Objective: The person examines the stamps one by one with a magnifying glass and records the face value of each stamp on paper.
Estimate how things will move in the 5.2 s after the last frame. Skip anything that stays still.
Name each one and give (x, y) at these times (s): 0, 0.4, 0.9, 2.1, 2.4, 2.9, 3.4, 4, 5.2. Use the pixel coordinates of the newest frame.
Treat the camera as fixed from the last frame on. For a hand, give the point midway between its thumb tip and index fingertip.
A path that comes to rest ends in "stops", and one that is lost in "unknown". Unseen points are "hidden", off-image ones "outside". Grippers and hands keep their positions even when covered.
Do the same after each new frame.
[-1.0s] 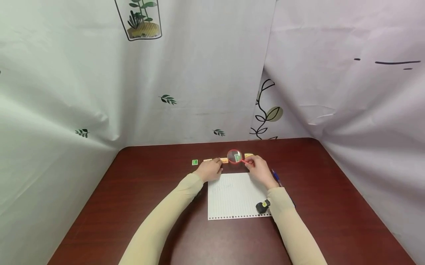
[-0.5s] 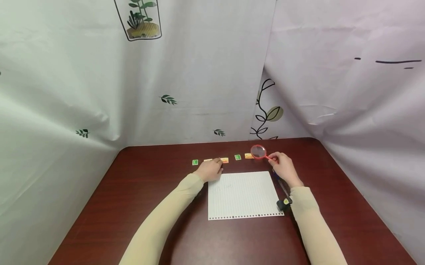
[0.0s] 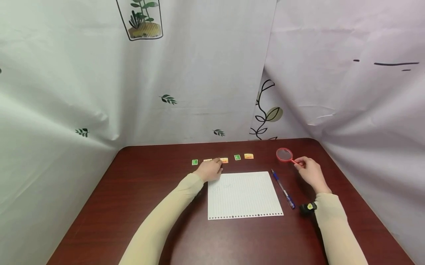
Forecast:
red magnifying glass: (284, 155) (293, 162) (294, 168) stops
left hand: (219, 167) (219, 168) (218, 168) (218, 168) (219, 168) (218, 167) (217, 168) (211, 182) (213, 196)
right hand: (295, 165) (304, 173) (307, 179) (305, 181) (305, 181) (305, 178) (299, 176) (290, 180) (274, 183)

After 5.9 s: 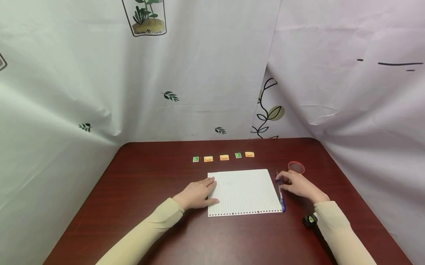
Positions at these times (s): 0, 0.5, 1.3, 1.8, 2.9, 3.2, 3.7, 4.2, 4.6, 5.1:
blue ballpoint pen: (281, 192) (271, 191) (264, 185) (260, 179) (265, 161) (266, 167) (259, 171) (254, 172) stops
right hand: (278, 185) (273, 185) (272, 184) (272, 183) (258, 175) (254, 177) (246, 180) (242, 180) stops

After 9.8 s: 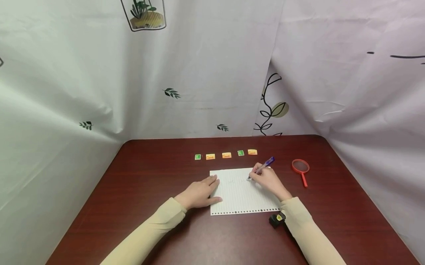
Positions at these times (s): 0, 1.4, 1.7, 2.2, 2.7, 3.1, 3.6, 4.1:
blue ballpoint pen: (262, 167) (263, 164) (263, 164) (264, 164) (271, 161) (275, 161) (279, 165) (275, 175)
right hand: (250, 176) (253, 175) (253, 174) (253, 174) (258, 168) (262, 165) (268, 167) (272, 168)

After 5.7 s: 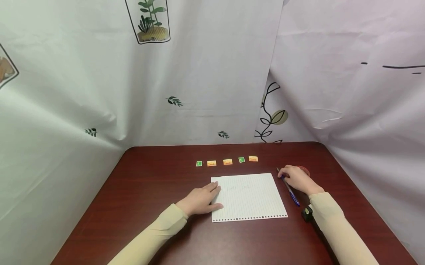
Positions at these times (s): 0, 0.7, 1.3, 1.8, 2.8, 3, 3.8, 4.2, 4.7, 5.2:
red magnifying glass: (303, 170) (303, 170) (303, 170) (303, 170) (301, 173) (300, 172) (299, 171) (297, 169) (282, 157) (261, 153)
left hand: (218, 199) (218, 198) (217, 197) (218, 194) (228, 166) (231, 164) stops
right hand: (282, 180) (281, 180) (281, 178) (286, 171) (305, 181) (304, 185) (304, 186) (305, 182) (289, 168) (266, 165)

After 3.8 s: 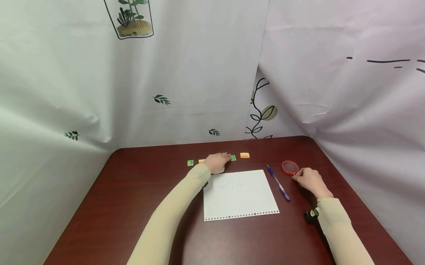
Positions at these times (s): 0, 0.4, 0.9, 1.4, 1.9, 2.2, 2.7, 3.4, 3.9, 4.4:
red magnifying glass: (290, 167) (289, 166) (273, 154) (252, 151) (240, 154) (237, 158) (234, 161) (235, 162) (235, 163) (237, 159)
right hand: (295, 181) (296, 178) (280, 165) (258, 162) (245, 165) (242, 168) (240, 170) (240, 171) (240, 171) (244, 168)

